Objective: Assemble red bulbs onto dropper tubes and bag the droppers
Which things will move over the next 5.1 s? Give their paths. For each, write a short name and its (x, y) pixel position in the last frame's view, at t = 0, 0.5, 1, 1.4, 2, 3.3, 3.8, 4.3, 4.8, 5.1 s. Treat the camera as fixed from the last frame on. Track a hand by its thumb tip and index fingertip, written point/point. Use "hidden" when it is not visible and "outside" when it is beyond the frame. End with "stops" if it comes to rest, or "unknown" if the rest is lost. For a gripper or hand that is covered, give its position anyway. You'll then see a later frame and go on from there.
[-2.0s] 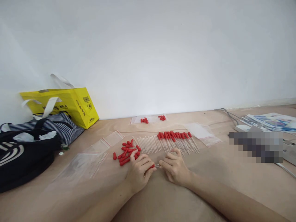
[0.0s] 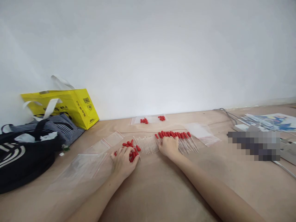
red rubber bulb: (156, 136) (157, 154) (159, 147) (173, 138) hidden hidden hidden hidden hidden hidden
clear dropper tube: hidden (167, 156) (168, 151) (177, 144) hidden hidden hidden hidden hidden hidden
red rubber bulb: hidden (145, 161) (146, 159) (144, 157) (144, 157) (147, 160) (150, 166) (148, 162) (158, 135) (158, 135)
left hand: (136, 155)/(135, 154) (146, 160)/(148, 157) (147, 159)/(149, 160) (145, 158)/(148, 156) (143, 159)/(144, 157) (149, 160)/(151, 162) (153, 166)/(155, 169) (150, 162)/(151, 161) (141, 158)/(138, 155) (140, 154)/(136, 154)
right hand: (161, 142)/(164, 144) (171, 157)/(166, 157) (172, 152)/(168, 153) (178, 140)/(179, 142) (158, 140)/(161, 141) (164, 163)/(159, 164) (166, 165)/(160, 167) (163, 161)/(160, 162) (161, 141)/(161, 142) (159, 140)/(161, 142)

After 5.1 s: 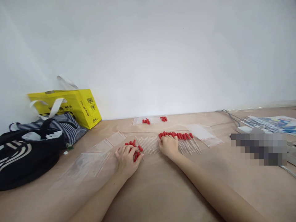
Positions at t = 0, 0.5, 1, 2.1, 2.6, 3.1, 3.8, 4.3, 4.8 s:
red rubber bulb: hidden (139, 145) (148, 152) (150, 158) (152, 163) (154, 168) (155, 166) (158, 138) (158, 136)
clear dropper tube: hidden hidden (164, 155) (160, 159) (159, 163) (160, 166) (160, 165) (162, 143) (162, 144)
left hand: (142, 154)/(139, 154) (141, 148)/(143, 151) (145, 155)/(148, 151) (151, 160)/(154, 159) (152, 163)/(154, 164) (155, 167)/(158, 170) (156, 165)/(158, 167) (141, 153)/(140, 146) (137, 157)/(135, 157)
right hand: (161, 141)/(162, 143) (160, 142)/(161, 142) (173, 159)/(165, 155) (169, 163)/(159, 160) (170, 165)/(163, 163) (169, 167)/(160, 167) (166, 164)/(160, 165) (163, 145)/(162, 146) (159, 142)/(158, 142)

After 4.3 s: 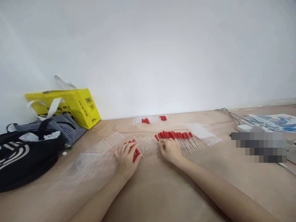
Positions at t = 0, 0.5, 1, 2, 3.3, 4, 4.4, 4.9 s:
red rubber bulb: hidden hidden (133, 158) (149, 160) (153, 167) (151, 148) (158, 137) (157, 136)
clear dropper tube: hidden hidden hidden (160, 159) (158, 165) (160, 151) hidden hidden
left hand: (140, 153)/(139, 146) (136, 157)/(134, 157) (135, 157)/(133, 159) (150, 159)/(151, 160) (154, 166)/(155, 170) (146, 158)/(146, 150) (137, 159)/(133, 152) (134, 152)/(134, 152)
right hand: (163, 145)/(162, 146) (158, 142)/(158, 142) (145, 156)/(145, 156) (164, 157)/(166, 159) (164, 166)/(159, 168) (165, 154)/(162, 154) (162, 143)/(162, 143) (157, 142)/(159, 143)

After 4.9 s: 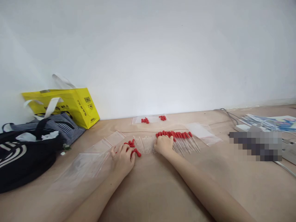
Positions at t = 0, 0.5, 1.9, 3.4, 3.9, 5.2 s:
red rubber bulb: (133, 152) (137, 149) (153, 166) (157, 136) stops
clear dropper tube: hidden (156, 139) (159, 165) (160, 142) hidden (161, 146)
left hand: (134, 152)/(134, 152) (136, 151)/(137, 151) (153, 166)/(156, 169) (138, 155)/(140, 151) (140, 155)/(138, 151) (150, 164)/(152, 165)
right hand: (157, 141)/(158, 142) (160, 142)/(160, 142) (166, 167)/(161, 168) (161, 144)/(160, 141) (157, 144)/(156, 143) (175, 159)/(166, 159)

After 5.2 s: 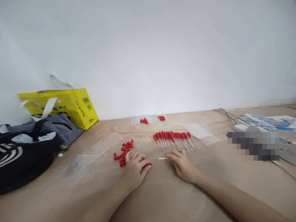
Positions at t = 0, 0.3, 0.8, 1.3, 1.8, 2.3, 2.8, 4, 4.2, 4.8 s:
red rubber bulb: (148, 165) (149, 161) (150, 163) (151, 166) (149, 163) (154, 144) (153, 138) stops
clear dropper tube: (164, 158) (162, 159) (158, 163) (157, 165) (157, 162) (161, 149) hidden (158, 147) stops
red rubber bulb: hidden hidden hidden hidden hidden hidden (138, 164) (140, 160) (145, 162) (147, 162)
clear dropper tube: hidden hidden hidden hidden hidden hidden hidden (157, 154) (160, 159) (156, 162)
left hand: (149, 165)/(151, 166) (150, 161)/(151, 163) (150, 163)/(153, 166) (151, 165)/(153, 169) (151, 166)/(150, 161) (144, 162)/(143, 160) (142, 164)/(140, 167) (142, 160)/(143, 160) (147, 164)/(149, 163) (148, 163)/(151, 163)
right hand: (174, 160)/(165, 159) (167, 160)/(163, 162) (167, 166)/(160, 164) (163, 167)/(159, 169) (160, 164)/(157, 165) (164, 153)/(158, 149) (155, 147)/(153, 146) (164, 155)/(160, 157) (170, 163)/(161, 161) (166, 166)/(155, 161)

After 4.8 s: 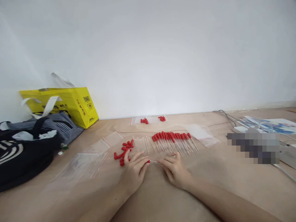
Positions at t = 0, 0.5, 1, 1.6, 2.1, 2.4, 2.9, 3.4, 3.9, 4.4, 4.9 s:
red rubber bulb: (148, 162) (149, 168) (149, 169) (152, 139) stops
clear dropper tube: (156, 162) (156, 166) (155, 169) (158, 145) hidden hidden hidden hidden (156, 146) stops
red rubber bulb: hidden hidden hidden hidden hidden hidden (135, 158) (138, 159) (147, 162) (147, 164) (149, 170)
clear dropper tube: hidden hidden hidden hidden hidden hidden hidden (158, 146) (158, 163) (157, 164) (157, 169)
left hand: (148, 163)/(151, 162) (149, 167)/(151, 170) (151, 168)/(151, 173) (134, 155)/(134, 151) (126, 161)/(125, 158) (126, 160)/(125, 160) (132, 158)/(132, 160) (137, 160)/(139, 161) (147, 164)/(150, 163) (148, 164)/(150, 165) (149, 169)/(151, 172)
right hand: (166, 166)/(155, 161) (166, 168)/(157, 167) (162, 170)/(157, 172) (161, 149)/(157, 145) (152, 146)/(153, 147) (152, 145)/(153, 146) (147, 143)/(150, 145) (162, 147)/(161, 150) (166, 165)/(161, 166) (166, 167)/(158, 165) (168, 171)/(164, 172)

